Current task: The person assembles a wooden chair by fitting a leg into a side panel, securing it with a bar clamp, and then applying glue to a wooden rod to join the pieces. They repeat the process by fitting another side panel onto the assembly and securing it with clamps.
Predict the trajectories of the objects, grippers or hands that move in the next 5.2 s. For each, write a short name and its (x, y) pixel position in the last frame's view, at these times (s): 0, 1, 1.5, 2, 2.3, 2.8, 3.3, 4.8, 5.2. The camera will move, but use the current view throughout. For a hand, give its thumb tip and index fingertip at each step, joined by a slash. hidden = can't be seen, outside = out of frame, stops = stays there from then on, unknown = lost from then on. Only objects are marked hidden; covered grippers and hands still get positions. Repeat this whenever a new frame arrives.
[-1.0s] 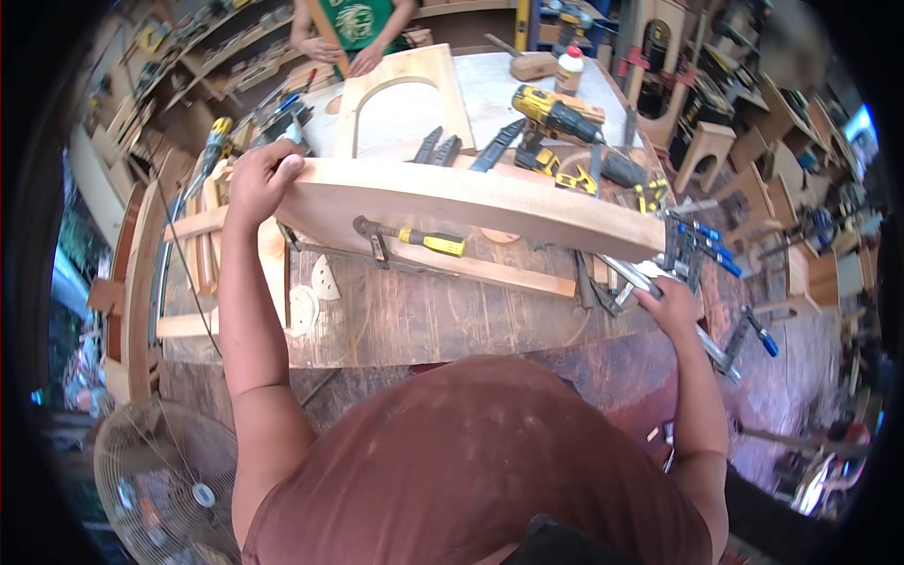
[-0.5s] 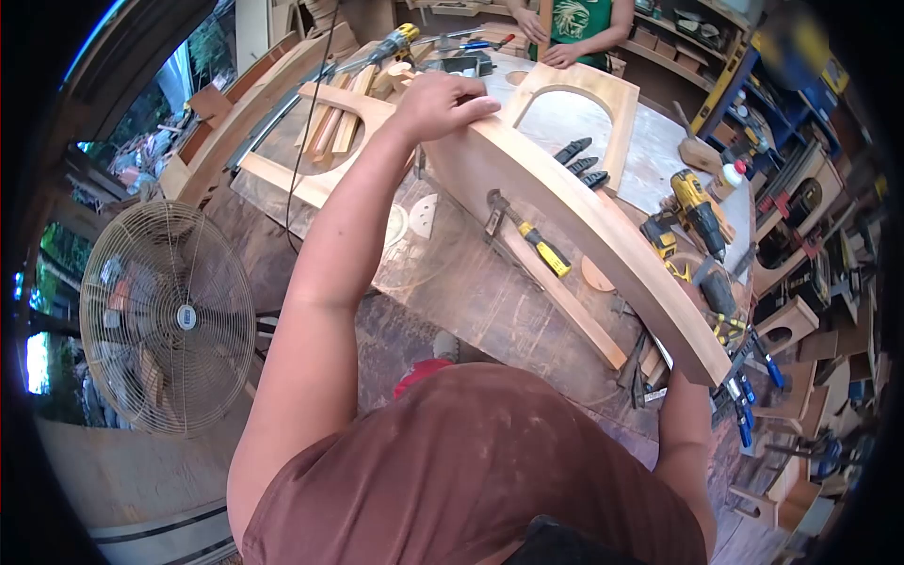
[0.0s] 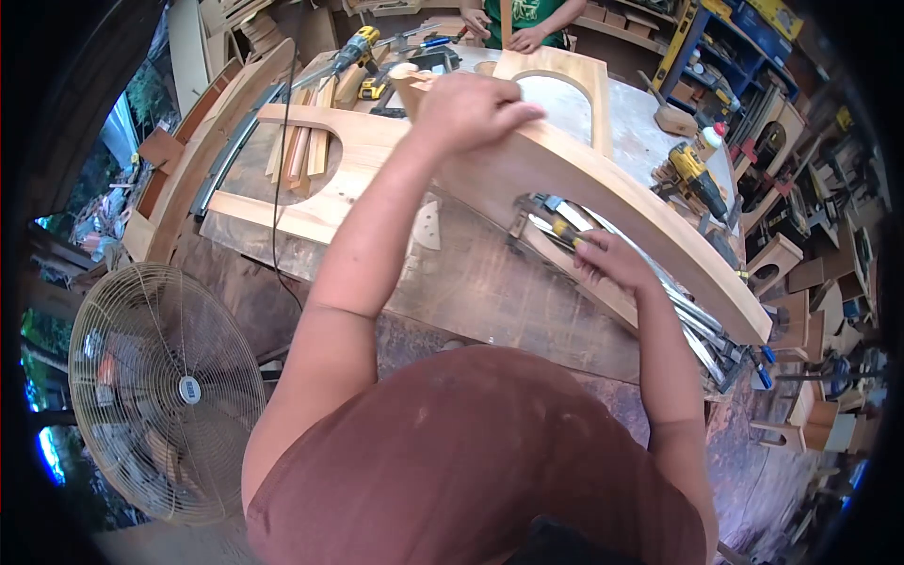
wooden side panel with round rod: (544, 177) (491, 144) (526, 162) (525, 165) (502, 158) (479, 162) (452, 227) outside outside
yellow-handled clamp: (534, 223) (520, 226) (524, 222) (498, 247) (485, 273) (486, 283) stops
left hand: (539, 109)/(508, 106) (446, 110)/(442, 74) (437, 100)/(445, 73) (441, 96)/(457, 75) (438, 95)/(457, 76) (438, 157)/(451, 139) (419, 204)/(422, 182) outside outside
right hand: (578, 253)/(573, 248) (577, 242)/(577, 231) (560, 251)/(571, 253) (525, 291)/(528, 284) (483, 319)/(493, 311) (529, 183)/(564, 150) (486, 281)/(501, 250) (618, 550)/(656, 560) (626, 559)/outside

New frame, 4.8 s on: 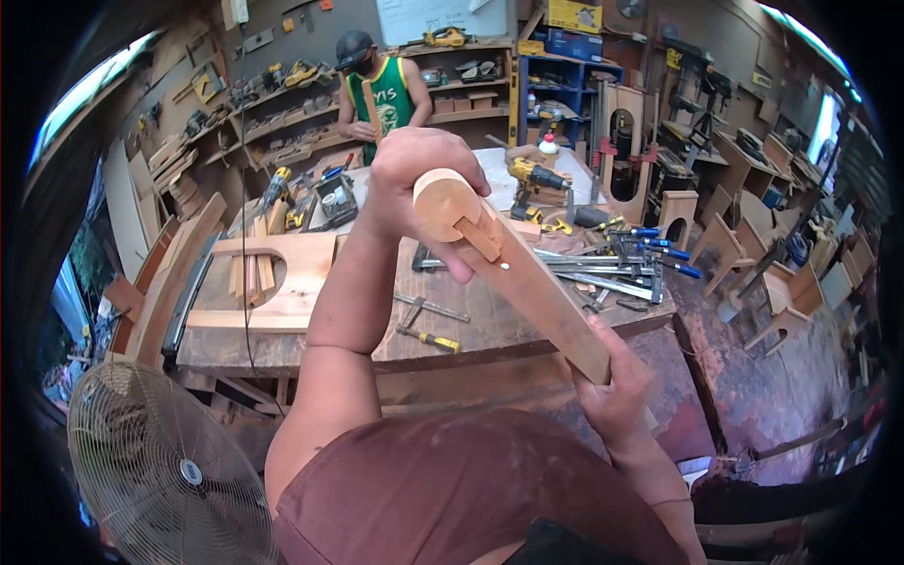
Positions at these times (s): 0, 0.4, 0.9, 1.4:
wooden side panel with round rod: (523, 282) (551, 275) (718, 281) (798, 355)
left hand: (471, 280)/(472, 182) (504, 267)/(519, 162) (750, 248)/(748, 149) (824, 322)/(827, 260)
right hand: (579, 356)/(599, 317) (595, 359)/(617, 317) (713, 373)/(735, 340) (779, 429)/(796, 406)

